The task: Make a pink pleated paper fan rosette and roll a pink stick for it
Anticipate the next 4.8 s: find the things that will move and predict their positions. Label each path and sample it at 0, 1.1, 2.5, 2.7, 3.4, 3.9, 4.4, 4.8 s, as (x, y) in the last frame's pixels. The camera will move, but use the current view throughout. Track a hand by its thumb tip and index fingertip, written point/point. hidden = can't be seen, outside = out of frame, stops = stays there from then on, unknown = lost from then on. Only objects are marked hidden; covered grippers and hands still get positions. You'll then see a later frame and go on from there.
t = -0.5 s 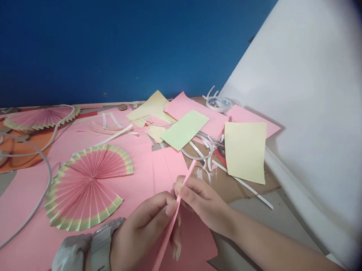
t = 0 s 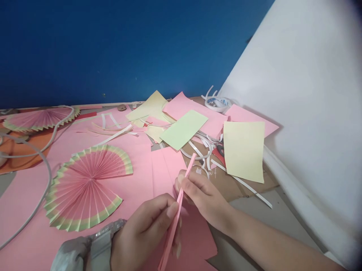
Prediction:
narrow folded pink paper stick: (177, 212) (175, 211) (170, 205) (171, 207) stops
left hand: (180, 201)/(178, 230) (177, 202)/(173, 225) (164, 196)/(164, 210) (167, 198)/(165, 212) (165, 206)/(162, 219) (167, 208)/(163, 221) (169, 208)/(165, 221) (168, 204)/(166, 216)
right hand: (178, 177)/(188, 197) (172, 185)/(185, 202) (172, 198)/(187, 207) (174, 195)/(188, 206) (177, 204)/(190, 209) stops

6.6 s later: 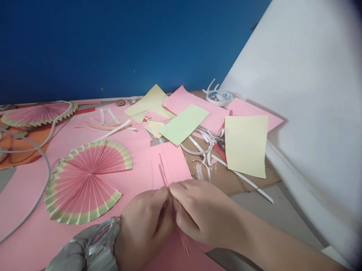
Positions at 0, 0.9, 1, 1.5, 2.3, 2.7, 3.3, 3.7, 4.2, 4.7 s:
narrow folded pink paper stick: (171, 199) (169, 189) (169, 191) (170, 188) (173, 189) (172, 185) (171, 186) (172, 192) (171, 187) (170, 184)
left hand: (169, 205)/(170, 215) (166, 200)/(160, 213) (166, 201)/(160, 213) (164, 201)/(161, 212) (169, 203)/(168, 215) (171, 197)/(166, 216) (168, 201)/(164, 214) (170, 205)/(170, 215) (171, 195)/(166, 213) (170, 194)/(165, 212)
right hand: (180, 206)/(185, 210) (178, 198)/(189, 203) (179, 198)/(191, 203) (180, 198)/(192, 201) (182, 197)/(193, 203) (179, 194)/(191, 202) (182, 202)/(194, 206) (186, 208)/(196, 209) (181, 198)/(194, 204) (180, 194)/(190, 201)

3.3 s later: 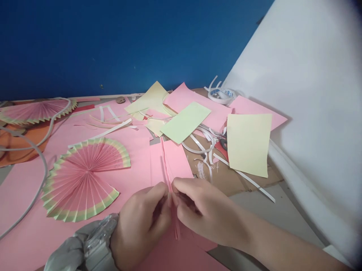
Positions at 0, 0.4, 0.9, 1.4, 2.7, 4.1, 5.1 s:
narrow folded pink paper stick: (170, 185) (171, 191) (170, 186) (169, 182) (172, 184) (171, 173) (170, 178)
left hand: (167, 200)/(163, 214) (169, 204)/(169, 214) (170, 194)/(165, 212) (169, 193)/(163, 212) (172, 201)/(173, 209) (170, 195)/(169, 211) (170, 198)/(173, 207)
right hand: (181, 202)/(194, 206) (185, 207)/(195, 209) (181, 197)/(193, 203) (179, 193)/(189, 201) (184, 202)/(190, 208) (182, 195)/(195, 202) (183, 199)/(193, 205)

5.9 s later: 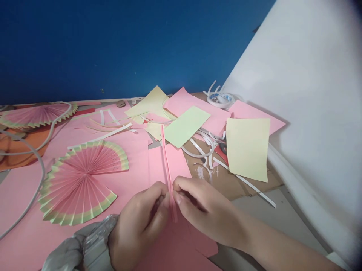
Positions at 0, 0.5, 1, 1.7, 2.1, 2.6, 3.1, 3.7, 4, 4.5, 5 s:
narrow folded pink paper stick: (169, 173) (169, 176) (166, 182) (166, 180) (165, 165) (164, 169) (163, 169) (162, 170) (164, 165) (159, 163) (162, 163)
left hand: (169, 198)/(168, 216) (166, 206)/(163, 217) (167, 209)/(168, 216) (169, 204)/(167, 218) (168, 198)/(163, 214) (169, 198)/(163, 215) (165, 204)/(162, 215) (161, 200)/(168, 194) (171, 200)/(167, 217) (168, 197)/(161, 216) (168, 202)/(162, 218)
right hand: (180, 198)/(190, 204) (182, 206)/(193, 210) (181, 211)/(190, 213) (180, 210)/(187, 211) (180, 197)/(189, 204) (179, 197)/(189, 205) (181, 203)/(189, 207) (173, 202)/(175, 212) (180, 199)/(187, 208) (178, 198)/(188, 208) (179, 199)/(191, 207)

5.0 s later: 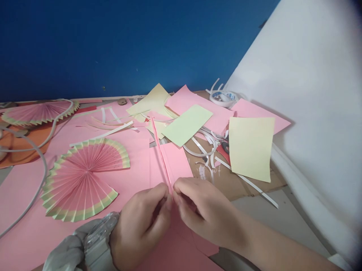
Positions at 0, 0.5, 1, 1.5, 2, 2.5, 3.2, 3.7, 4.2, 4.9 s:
narrow folded pink paper stick: (163, 161) (162, 162) (169, 167) (164, 157) (165, 156) (166, 156) (177, 159) (187, 165) (203, 164) (213, 169)
left hand: (170, 200)/(164, 216) (168, 205)/(166, 217) (168, 207)/(173, 216) (170, 196)/(164, 213) (169, 199)/(164, 211) (171, 198)/(167, 213) (178, 200)/(165, 212) (180, 204)/(172, 219) (177, 191)/(180, 204) (170, 184)/(175, 202)
right hand: (180, 198)/(192, 206) (182, 201)/(190, 207) (182, 206)/(188, 210) (181, 199)/(192, 206) (181, 200)/(192, 206) (180, 199)/(188, 205) (184, 204)/(177, 214) (171, 184)/(180, 201) (177, 177)/(184, 197) (178, 175)/(182, 194)

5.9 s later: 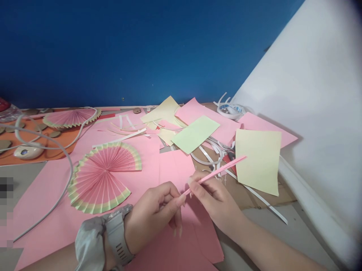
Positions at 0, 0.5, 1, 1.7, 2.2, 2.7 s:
narrow folded pink paper stick: (204, 180) (193, 190) (185, 198) (186, 199) (184, 199) (182, 197)
left hand: (186, 194)/(181, 206) (188, 198)/(184, 212) (188, 198)/(182, 213) (188, 201)/(186, 214) (187, 196)/(186, 212) (187, 198)/(183, 214)
right hand: (189, 180)/(195, 199) (185, 187)/(191, 206) (189, 183)/(194, 207) (194, 177)/(200, 196) (189, 178)/(196, 197) (184, 186)/(193, 206)

